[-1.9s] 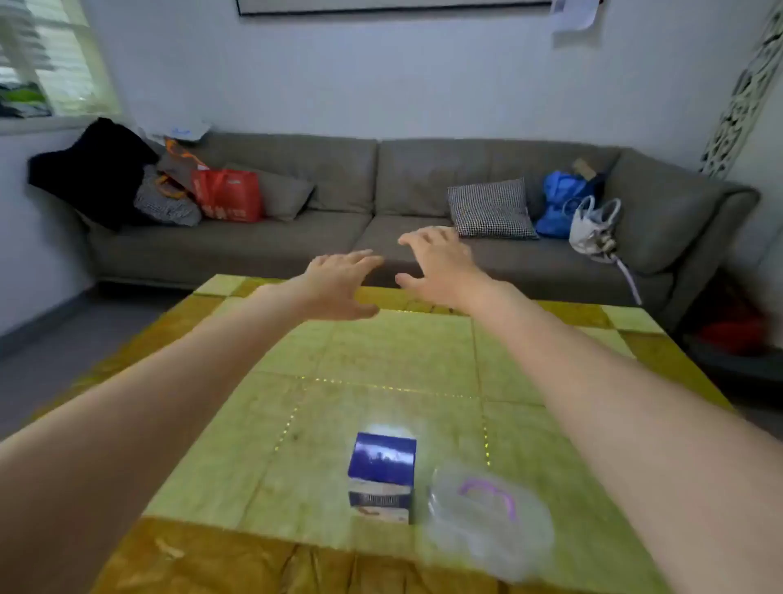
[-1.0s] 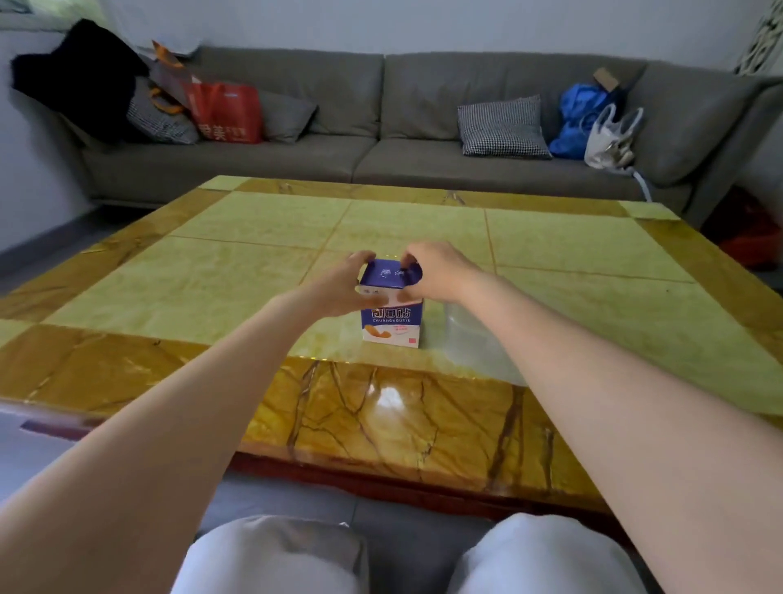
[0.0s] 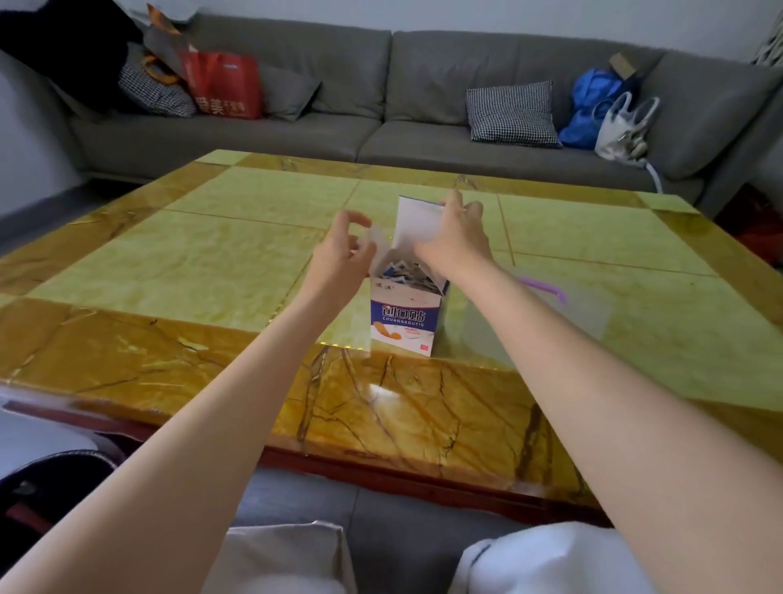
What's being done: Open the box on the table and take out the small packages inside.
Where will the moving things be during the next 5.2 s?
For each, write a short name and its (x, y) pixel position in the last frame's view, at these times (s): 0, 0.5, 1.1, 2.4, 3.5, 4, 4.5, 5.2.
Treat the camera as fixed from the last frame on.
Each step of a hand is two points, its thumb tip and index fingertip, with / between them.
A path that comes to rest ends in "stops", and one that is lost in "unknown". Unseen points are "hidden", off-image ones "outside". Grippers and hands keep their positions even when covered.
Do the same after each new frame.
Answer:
blue and white cardboard bandage box: (406, 309) (383, 309) (391, 317) (334, 260) (326, 259) (334, 275) (355, 273) (311, 254)
heap of blue and white bandage packets: (407, 274) (407, 274) (370, 287) (394, 291) (370, 351) (370, 351) (370, 351) (389, 331)
left hand: (366, 241)/(371, 226) (354, 249)/(357, 228) (361, 279)/(367, 249) (332, 277)/(304, 218) (314, 285)/(299, 223) (335, 303)/(340, 245) (338, 310)/(353, 261) (298, 280)/(292, 222)
right hand: (410, 239)/(440, 205) (459, 231)/(437, 202) (377, 298)/(364, 284) (415, 261)/(402, 262) (390, 286)/(397, 270) (335, 285)/(321, 277) (352, 282)/(351, 272) (414, 304)/(407, 276)

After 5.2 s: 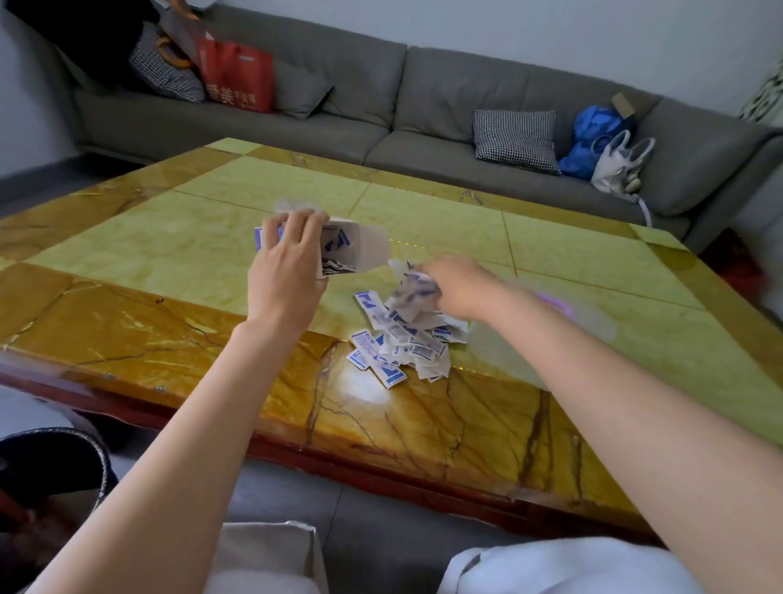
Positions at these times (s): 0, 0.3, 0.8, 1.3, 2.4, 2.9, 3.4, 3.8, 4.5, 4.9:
blue and white cardboard bandage box: (330, 247) (341, 249) (350, 249) (362, 263) (341, 244) (337, 247) (342, 248) (353, 254) (333, 251) (329, 248)
left hand: (317, 271)/(317, 214) (335, 278)/(340, 219) (353, 285)/(368, 231) (353, 308)/(369, 252) (353, 282)/(325, 219) (339, 284)/(326, 220) (337, 285)/(330, 217) (344, 295)/(348, 234) (322, 286)/(314, 225) (317, 287)/(309, 226)
right hand: (427, 306)/(421, 278) (361, 249)/(346, 239) (355, 265)/(354, 251) (355, 298)/(348, 305) (338, 255)/(338, 228) (345, 256)/(335, 244) (328, 289)/(319, 254) (350, 290)/(336, 286) (398, 245)/(377, 255) (373, 262)/(377, 260)

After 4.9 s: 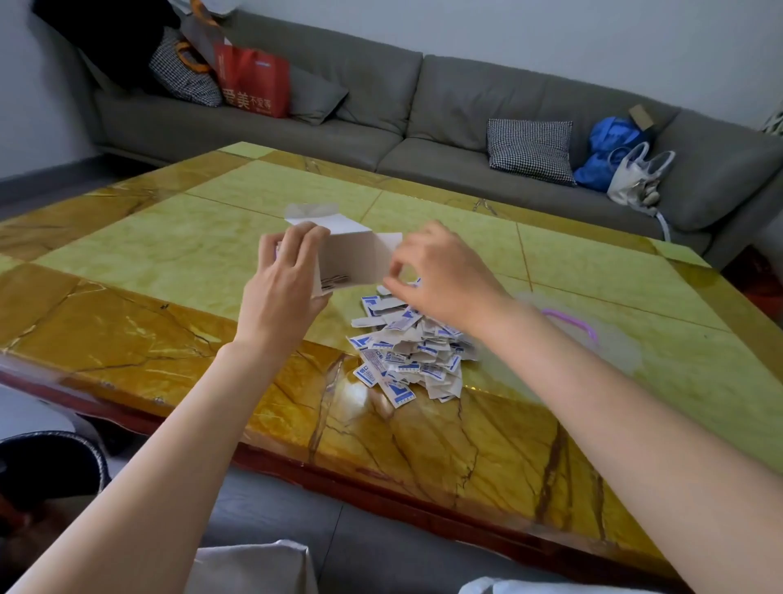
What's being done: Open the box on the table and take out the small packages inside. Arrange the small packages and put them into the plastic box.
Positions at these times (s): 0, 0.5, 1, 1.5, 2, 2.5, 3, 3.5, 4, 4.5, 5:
blue and white cardboard bandage box: (339, 257) (365, 264) (335, 260) (340, 286) stops
clear plastic box with purple handle: (569, 343) (569, 343) (569, 343) (569, 343) (592, 369) (578, 351) (571, 344) (580, 348) stops
stack of blue and white bandage packets: hidden hidden hidden hidden hidden hidden hidden hidden hidden (440, 332) (460, 298)
left hand: (326, 298)/(319, 235) (353, 310)/(360, 246) (318, 300)/(309, 237) (345, 282)/(307, 226) (497, 333)/(492, 282) (526, 347)/(501, 286) (535, 345)/(516, 289) (430, 304)/(438, 290) (412, 360)/(420, 351) (406, 355)/(393, 327) (380, 300)/(378, 300)
right hand: (385, 275)/(388, 272) (355, 308)/(347, 309) (418, 290)/(374, 285) (427, 302)/(407, 276) (529, 371)/(544, 309) (548, 331)/(535, 286) (591, 314)/(581, 306) (474, 319)/(453, 299) (446, 332)/(441, 326) (437, 340)/(449, 349) (467, 307)/(467, 315)

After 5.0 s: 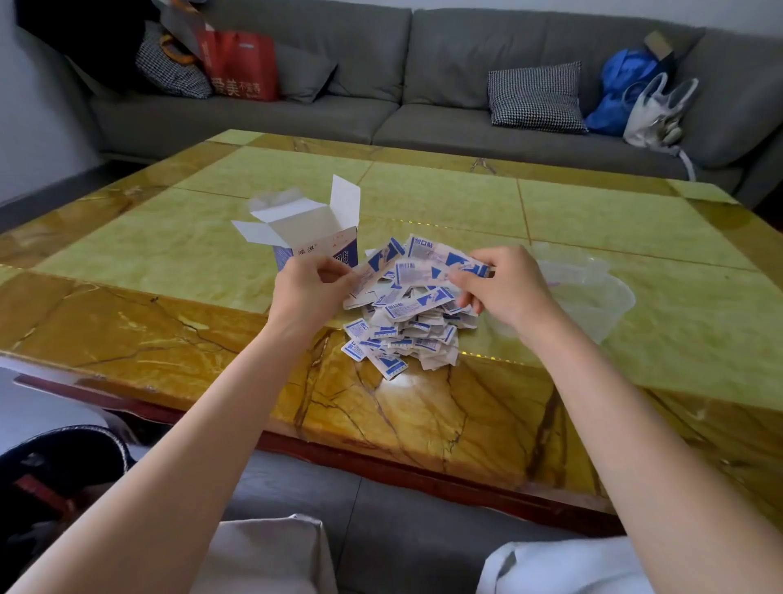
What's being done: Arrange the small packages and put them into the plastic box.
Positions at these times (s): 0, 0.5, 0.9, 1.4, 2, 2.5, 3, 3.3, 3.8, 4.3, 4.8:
stack of blue and white bandage packets: (440, 261) (440, 277) (484, 223) (434, 293) (462, 315) (434, 290) (436, 298) (422, 303) (429, 293) (436, 313) (440, 299)
left hand: (357, 271)/(356, 271) (385, 285)/(390, 284) (380, 288)/(382, 283) (424, 295)/(420, 298) (411, 319)/(398, 297) (416, 292)/(411, 303) (426, 353)/(449, 322) (390, 337)/(419, 323) (365, 286)/(377, 281) (409, 344)/(434, 322) (412, 282)/(404, 263)
right hand: (449, 270)/(449, 278) (446, 298)/(447, 288) (483, 241)/(478, 248) (433, 286)/(447, 275) (467, 308)/(473, 313) (437, 283)/(435, 280) (437, 285)/(442, 298) (429, 303)/(427, 298) (433, 297)/(438, 274) (436, 309)/(445, 320) (439, 302)/(443, 292)

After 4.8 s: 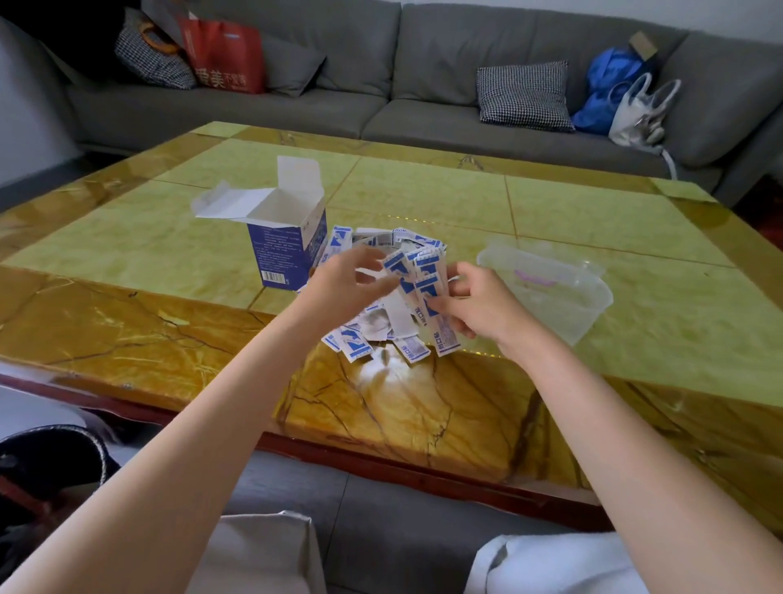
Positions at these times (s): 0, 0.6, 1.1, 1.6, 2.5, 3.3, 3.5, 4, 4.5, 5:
stack of blue and white bandage packets: (426, 294) (458, 322) (476, 335) (483, 350) (487, 346) (474, 352) (469, 351) (462, 348) (565, 284) (537, 323)
left hand: (397, 277)/(390, 257) (424, 321)/(428, 307) (457, 339)/(446, 319) (458, 348)/(459, 331) (427, 323)/(436, 310) (424, 322)/(435, 321) (433, 325)/(441, 323) (427, 326)/(439, 323) (483, 266)/(500, 242) (492, 274)/(502, 274)
right hand: (425, 297)/(429, 287) (454, 311)/(447, 314) (475, 331)/(479, 331) (488, 344)/(488, 345) (503, 340)/(483, 335) (479, 329)/(463, 327) (476, 336)/(458, 335) (467, 325)/(447, 323) (555, 276)/(542, 261) (530, 305)/(512, 313)

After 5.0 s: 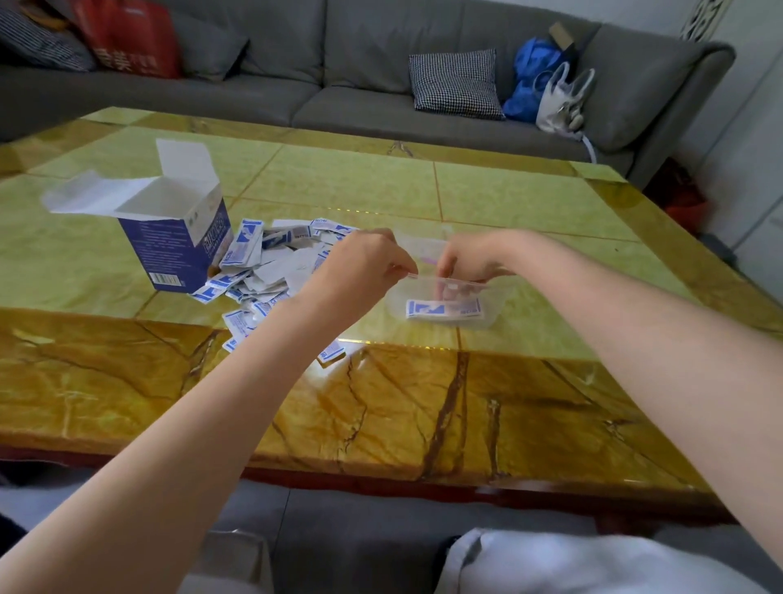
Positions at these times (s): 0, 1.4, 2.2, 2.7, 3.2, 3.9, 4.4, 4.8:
clear plastic box with purple handle: (447, 284) (433, 272) stops
stack of blue and white bandage packets: (444, 309) (386, 319) stops
small bunch of blue and white bandage packets: hidden (322, 343) (333, 342) (338, 286) (299, 300) (318, 315) (340, 250) (345, 254)
blue and white bandage packet: hidden hidden (314, 268) (292, 283) (284, 343) (300, 340) (276, 268) hidden
left hand: (404, 261)/(416, 260) (285, 302)/(275, 293) (309, 292)/(290, 262) (281, 308)/(283, 289) (279, 334)/(258, 349) (297, 326)/(289, 332) (267, 286)/(265, 283) (288, 303)/(297, 293)
right hand: (450, 290)/(433, 300) (311, 317)/(304, 319) (328, 353)/(344, 324) (342, 299)/(346, 280) (307, 302)/(308, 288) (322, 316)/(319, 292) (341, 260)/(342, 271) (343, 255)/(352, 241)

